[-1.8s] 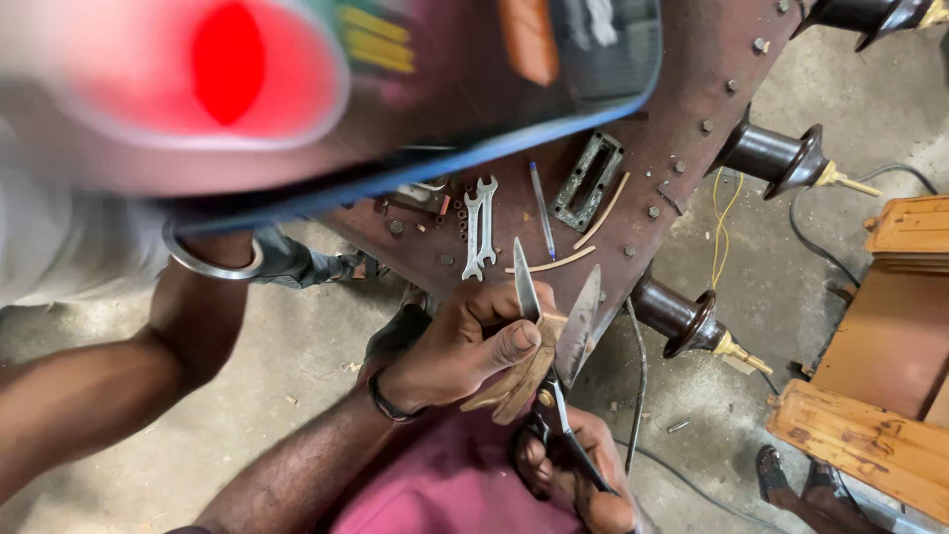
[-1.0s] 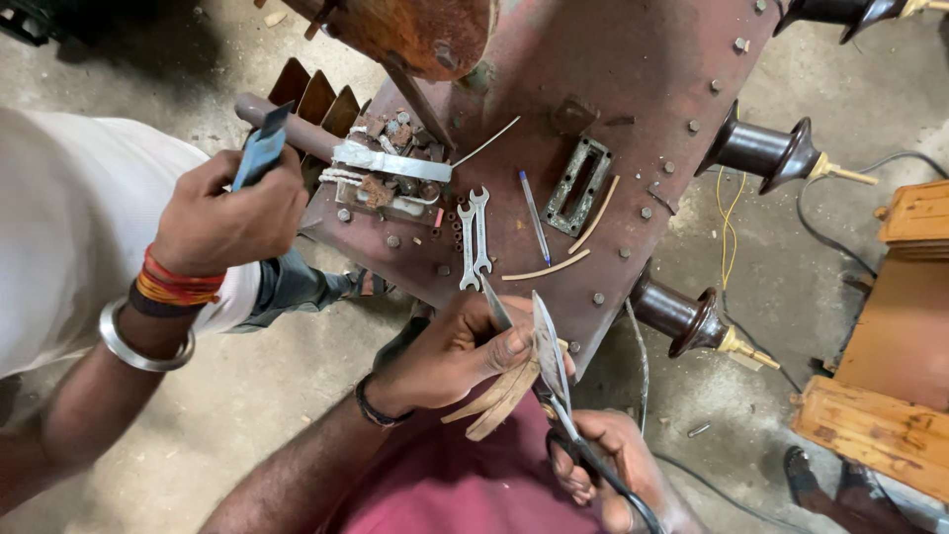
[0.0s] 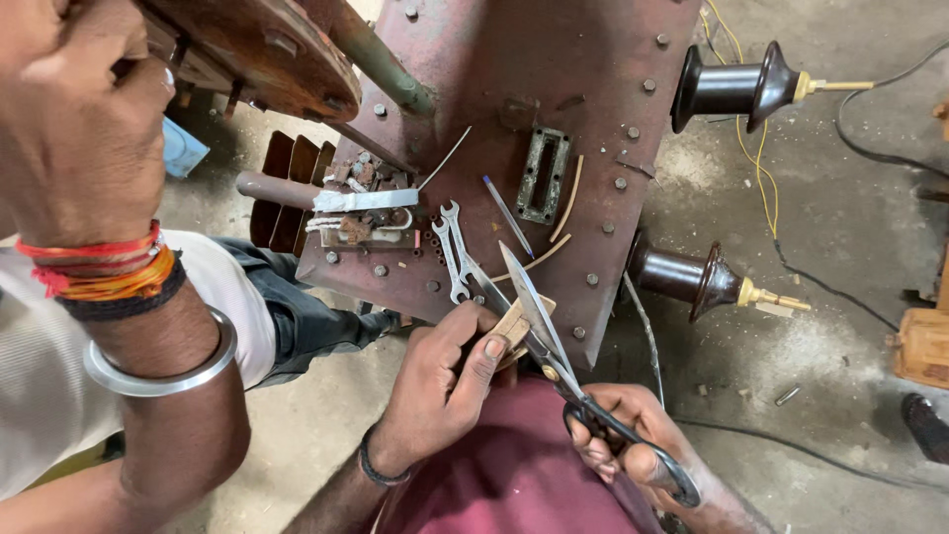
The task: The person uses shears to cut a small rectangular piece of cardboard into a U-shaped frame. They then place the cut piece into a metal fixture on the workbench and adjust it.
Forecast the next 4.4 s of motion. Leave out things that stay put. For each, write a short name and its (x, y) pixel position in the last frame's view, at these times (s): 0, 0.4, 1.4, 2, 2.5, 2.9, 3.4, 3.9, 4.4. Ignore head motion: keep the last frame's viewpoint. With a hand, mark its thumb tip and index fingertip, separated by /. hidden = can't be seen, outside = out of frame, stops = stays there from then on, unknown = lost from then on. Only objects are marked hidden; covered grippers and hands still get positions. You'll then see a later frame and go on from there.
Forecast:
black-handled metal shears: (562, 377) (580, 387) (580, 382) (583, 381) (568, 379) (569, 381) (578, 358) (560, 345) (572, 359)
slotted brown cardboard piece: (515, 326) (537, 333) (534, 338) (541, 332) (531, 324) (533, 331) (535, 299) (500, 277) (503, 289)
left hand: (503, 334)/(500, 348) (514, 341)/(507, 356) (523, 347)/(519, 346) (529, 344)/(521, 341) (514, 337)/(500, 342) (519, 343)/(502, 343) (515, 298)/(492, 273) (536, 301)/(535, 314) (536, 316)/(535, 321)
right hand: (648, 459)/(584, 442) (654, 478)/(620, 451) (653, 481)/(619, 433) (645, 467)/(635, 440) (629, 468)/(595, 433) (620, 465)/(600, 437) (632, 433)/(586, 425) (594, 439)/(550, 410) (625, 460)/(564, 388)

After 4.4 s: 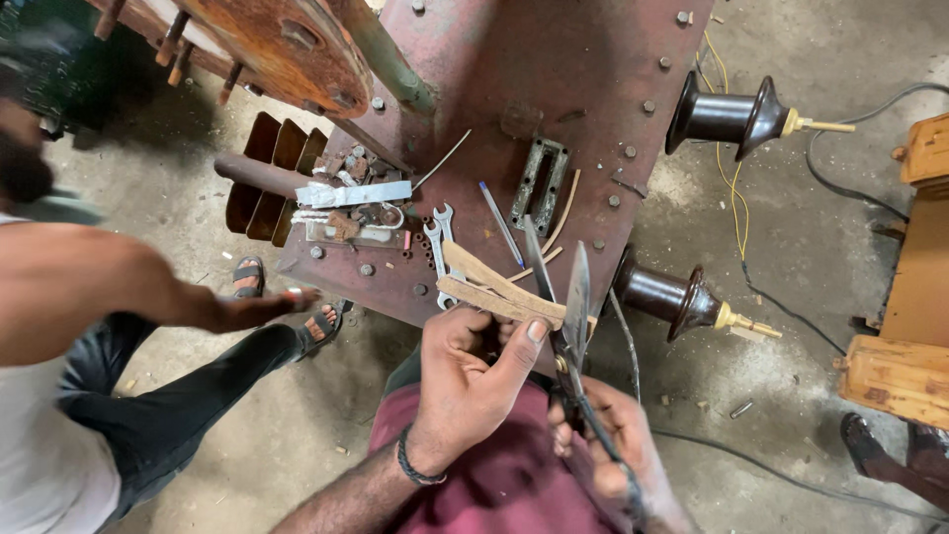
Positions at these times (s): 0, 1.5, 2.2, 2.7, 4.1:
black-handled metal shears: (568, 368) (603, 387) (596, 398) (609, 387) (602, 381)
slotted brown cardboard piece: (507, 295) (509, 323) (504, 303) (514, 299) (499, 303)
left hand: (540, 325)/(537, 329) (530, 367)/(526, 363) (528, 353)/(529, 343) (532, 353)/(518, 358) (518, 352)/(508, 378)
right hand: (620, 475)/(556, 395) (654, 513)/(634, 434) (632, 510)/(609, 438) (658, 505)/(642, 441) (635, 499)/(650, 437)

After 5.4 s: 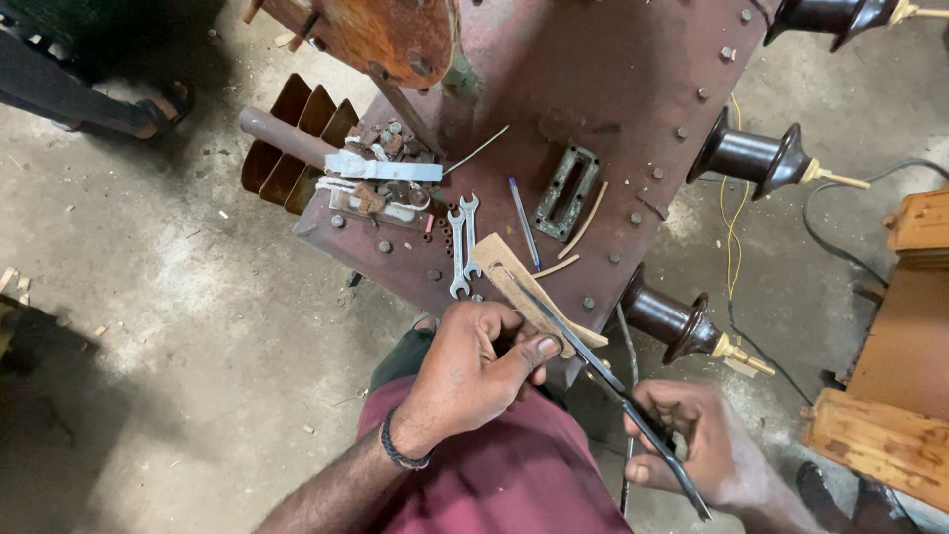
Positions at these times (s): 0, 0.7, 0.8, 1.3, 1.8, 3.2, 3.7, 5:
black-handled metal shears: (607, 380) (634, 408) (630, 382) (599, 380) (588, 375) (508, 226) (524, 222) (601, 227)
slotted brown cardboard piece: (531, 297) (513, 307) (531, 286) (526, 285) (526, 307) (430, 154) (500, 188) (573, 205)
left hand: (551, 340)/(545, 361) (533, 353)/(522, 362) (537, 329)/(513, 344) (543, 323)/(528, 347) (535, 325)/(529, 343) (393, 177)/(402, 139) (504, 195)/(512, 180) (547, 228)/(540, 196)
right hand: (628, 476)/(643, 440) (597, 470)/(613, 443) (610, 464)/(619, 436) (620, 469)/(617, 422) (597, 452)/(619, 433) (509, 340)/(549, 298) (497, 338)/(542, 299) (563, 247)/(593, 227)

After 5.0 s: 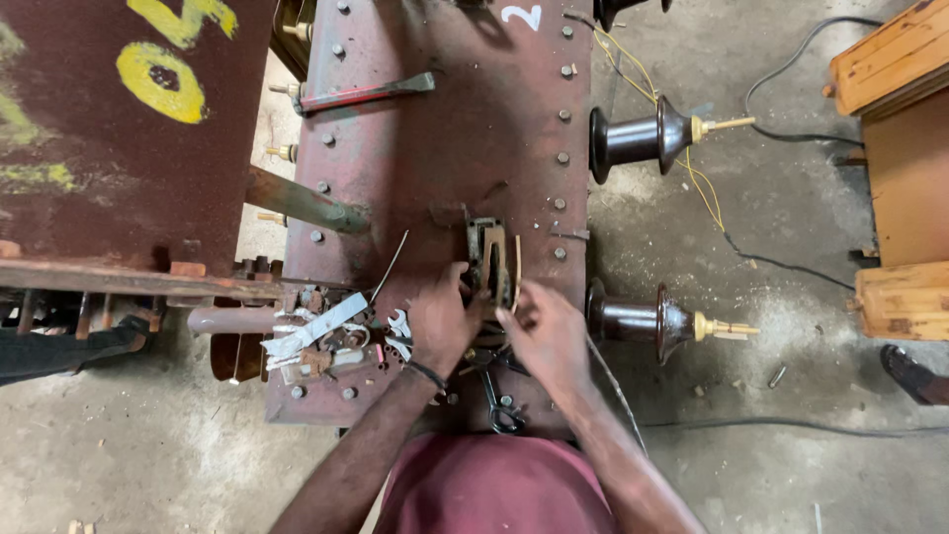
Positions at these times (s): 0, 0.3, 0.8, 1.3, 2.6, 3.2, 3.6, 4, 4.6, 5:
slotted brown cardboard piece: (495, 267) (491, 262) (497, 256) (499, 255) (513, 341) (493, 411) (475, 451) (455, 515) outside outside
grey slotted metal fixture: (483, 252) (483, 252) (489, 261) (496, 262) (517, 337) (498, 394) (480, 426) (478, 489) outside outside
left hand: (486, 295)/(466, 269) (469, 281)/(464, 262) (469, 246)/(482, 217) (477, 237)/(493, 219) (483, 322)/(503, 309) (445, 386)/(471, 359) (418, 442)/(444, 392) (403, 504)/(417, 452) (370, 525)/(374, 503) outside
right hand: (502, 314)/(521, 281) (494, 288)/(512, 267) (497, 283)/(516, 268) (491, 292)/(512, 266) (513, 376)/(533, 333) (486, 425)/(499, 392) (477, 462)/(484, 434) outside/(525, 464) outside outside

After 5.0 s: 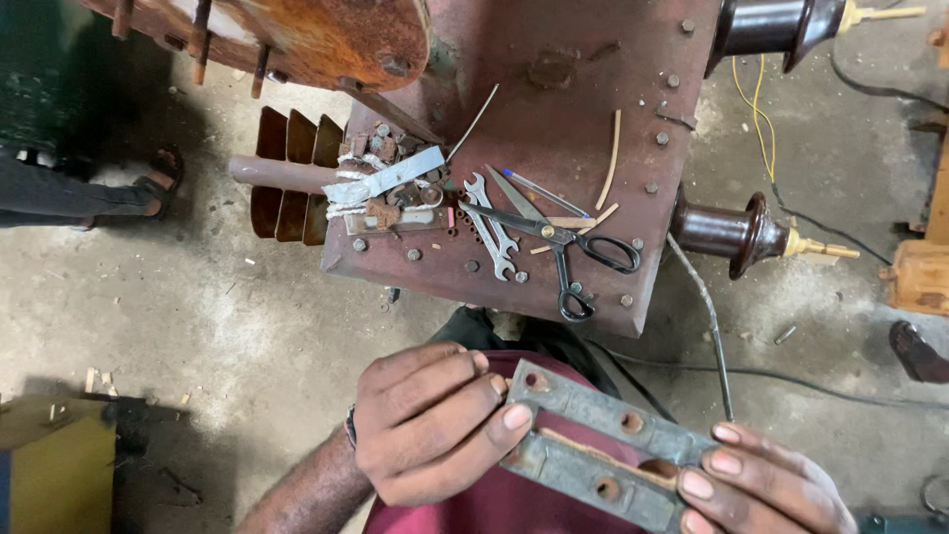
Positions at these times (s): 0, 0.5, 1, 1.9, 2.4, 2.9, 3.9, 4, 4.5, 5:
slotted brown cardboard piece: (601, 454) (667, 473) (684, 458) (686, 396) (659, 327) (610, 289) (599, 317) (599, 319) (599, 317) (588, 212)
grey slotted metal fixture: (605, 449) (675, 468) (695, 453) (685, 389) (670, 305) (615, 279) (602, 293) (602, 293) (601, 290) (591, 204)
left hand: (510, 403)/(520, 398) (573, 437)/(580, 431) (584, 423)/(608, 432) (604, 375)/(600, 349) (573, 320)/(560, 292) (546, 285)/(540, 277) (527, 326)/(508, 295) (527, 329)/(509, 299) (531, 334)/(514, 305) (534, 216)/(526, 223)
right hand: (693, 499)/(699, 500) (784, 511)/(796, 498) (785, 480)/(810, 485) (759, 421)/(796, 409) (721, 349)/(759, 318) (681, 292)/(678, 275) (697, 313)/(706, 301) (695, 313)/(709, 304) (693, 306)/(700, 294) (639, 228)/(644, 177)

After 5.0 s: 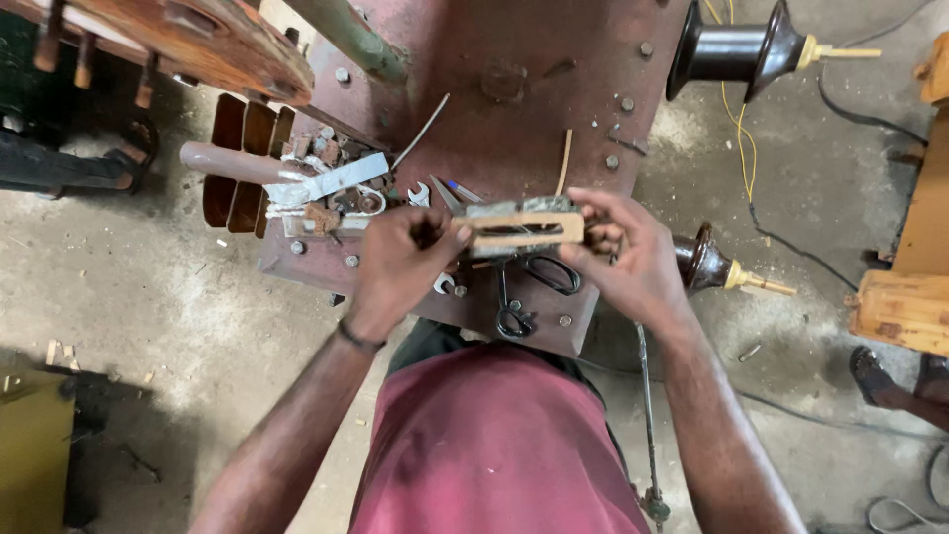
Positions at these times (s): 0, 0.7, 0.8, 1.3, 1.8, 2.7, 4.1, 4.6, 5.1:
black-handled metal shears: (504, 267) (504, 267) (504, 267) (504, 267) (488, 256) (486, 263) (564, 282) (559, 270) (552, 260)
slotted brown cardboard piece: (519, 230) (511, 174) (516, 172) (538, 169) (531, 170) (535, 174) (532, 173) (529, 175) (535, 185)
grey slotted metal fixture: (517, 223) (514, 168) (515, 168) (537, 175) (538, 185) stops
left hand: (463, 230)/(458, 236) (470, 187)/(460, 152) (492, 192)/(488, 160) (529, 185)/(535, 168) (524, 184)/(526, 161) (531, 185)/(532, 164) (527, 184)/(529, 162) (529, 187)/(529, 166) (529, 192)/(529, 175)
right hand: (568, 250)/(576, 198) (542, 193)/(555, 149) (542, 194)/(557, 147) (545, 294)/(559, 259) (525, 336)/(539, 274) (518, 321)/(525, 290) (573, 340)/(561, 340) (561, 327)/(557, 325) (545, 315)/(549, 317)

